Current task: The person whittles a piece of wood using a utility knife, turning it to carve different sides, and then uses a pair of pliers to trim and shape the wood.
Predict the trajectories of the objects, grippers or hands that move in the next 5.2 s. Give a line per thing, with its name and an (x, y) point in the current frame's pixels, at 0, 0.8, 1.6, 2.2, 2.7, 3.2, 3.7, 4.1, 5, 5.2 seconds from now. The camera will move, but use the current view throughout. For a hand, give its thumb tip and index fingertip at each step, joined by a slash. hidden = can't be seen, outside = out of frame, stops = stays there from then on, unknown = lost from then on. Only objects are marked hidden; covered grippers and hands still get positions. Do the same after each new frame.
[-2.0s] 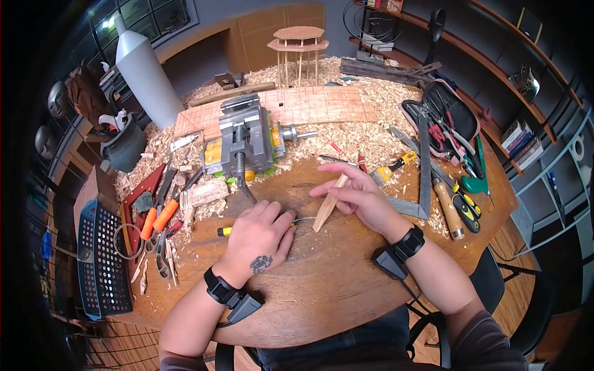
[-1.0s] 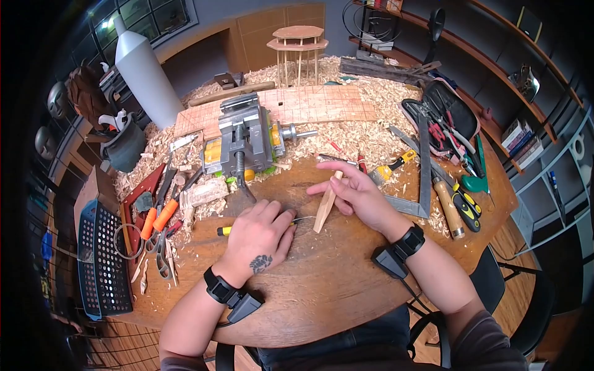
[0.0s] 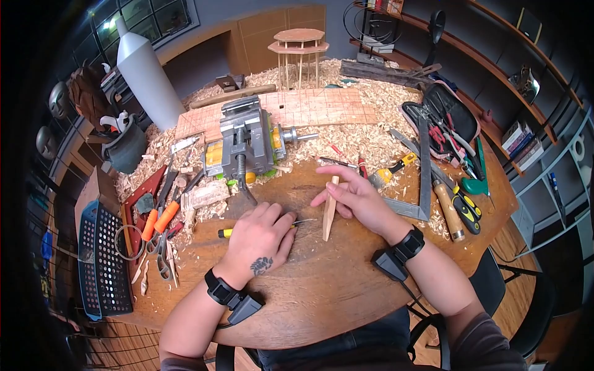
small carved wooden stick: (330, 209) (331, 210) (327, 207) (322, 213) (328, 213) (329, 214) (324, 217) (322, 217) (333, 212) (334, 218)
right hand: (328, 183)/(317, 169) (327, 186)/(313, 175) (331, 183)/(315, 171) (321, 194)/(311, 181) (325, 188)/(312, 181) (322, 192)/(311, 188) (329, 187)/(317, 192) (327, 188)/(320, 193) (332, 180)/(331, 187) (328, 185)/(331, 193)

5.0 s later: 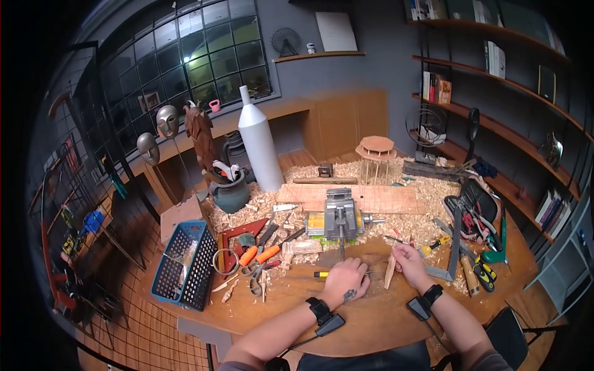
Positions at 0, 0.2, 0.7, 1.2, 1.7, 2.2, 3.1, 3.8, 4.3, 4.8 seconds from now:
small carved wooden stick: (390, 270) (390, 273) (390, 276) (391, 281) (395, 272) (392, 260) (385, 262) (378, 266) (380, 267) (377, 272)
left hand: (367, 275)/(362, 272) (367, 276)/(361, 273) (373, 279)/(367, 276) (375, 280)/(371, 273) (373, 282)/(371, 273) (346, 271)/(339, 263) (356, 271)/(353, 265) (353, 270)/(351, 262) (350, 270)/(346, 265) (348, 270)/(345, 264)
right hand: (392, 249)/(391, 253) (389, 252)/(390, 257) (383, 257)/(385, 263) (381, 265)/(382, 269) (389, 255)/(387, 259) (400, 245)/(393, 252) (387, 255)/(387, 254) (387, 253)/(383, 253) (390, 261)/(382, 254) (385, 273)/(374, 266)

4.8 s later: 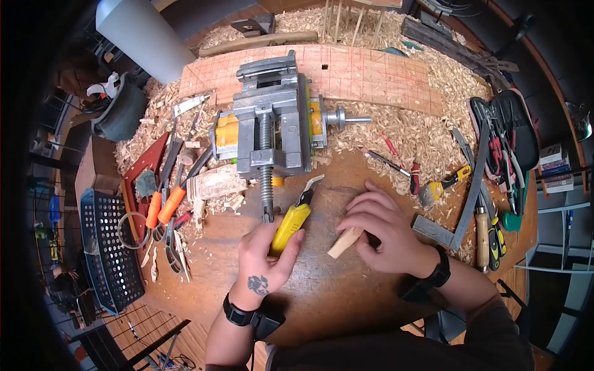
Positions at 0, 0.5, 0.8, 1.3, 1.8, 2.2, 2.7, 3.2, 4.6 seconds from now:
small carved wooden stick: (348, 238) (382, 205) (388, 195) (387, 204) (402, 214) (401, 223) (398, 219) (396, 220) (382, 210)
yellow utility knife: (292, 224) (293, 222) (292, 221) (292, 221) (292, 222) (292, 223) (293, 223) (293, 223) (303, 245)
left hand: (295, 234)/(289, 222) (296, 232)/(289, 221) (296, 231)/(289, 220) (296, 232)/(289, 220) (298, 234)/(289, 220) (298, 235)/(289, 221) (299, 235)/(289, 221) (300, 235)/(290, 222) (305, 248)/(306, 221)
right hand: (362, 237)/(343, 229) (368, 218)/(377, 188) (374, 208)/(377, 172) (384, 212)/(368, 202) (384, 219)/(377, 216) (426, 206)/(372, 229) (415, 216)/(369, 225) (407, 219)/(368, 220) (371, 217)/(353, 197)

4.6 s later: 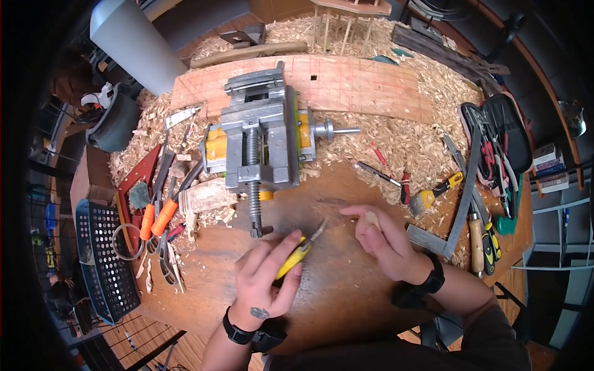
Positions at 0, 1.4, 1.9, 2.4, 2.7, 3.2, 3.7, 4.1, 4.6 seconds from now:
small carved wooden stick: (372, 221) (359, 232) (359, 230) (355, 230) (355, 229) (355, 228) (350, 230) (353, 233) (358, 240)
yellow utility knife: (294, 257) (317, 259) (318, 258) (316, 257) (317, 259) (316, 258) stops
left hand: (295, 261)/(296, 235) (314, 270)/(313, 241) (314, 269)/(312, 241) (311, 268)/(308, 241) (312, 270)/(313, 242) (311, 268)/(310, 241) (308, 273)/(311, 242) (306, 270)/(308, 240) (307, 269)/(304, 239)
right hand: (361, 229)/(343, 209) (357, 261)/(338, 203) (345, 250)/(335, 204) (343, 247)/(333, 208) (346, 248)/(335, 202) (342, 247)/(335, 203) (340, 249)/(332, 209) (338, 250)/(329, 218) (341, 253)/(340, 235)

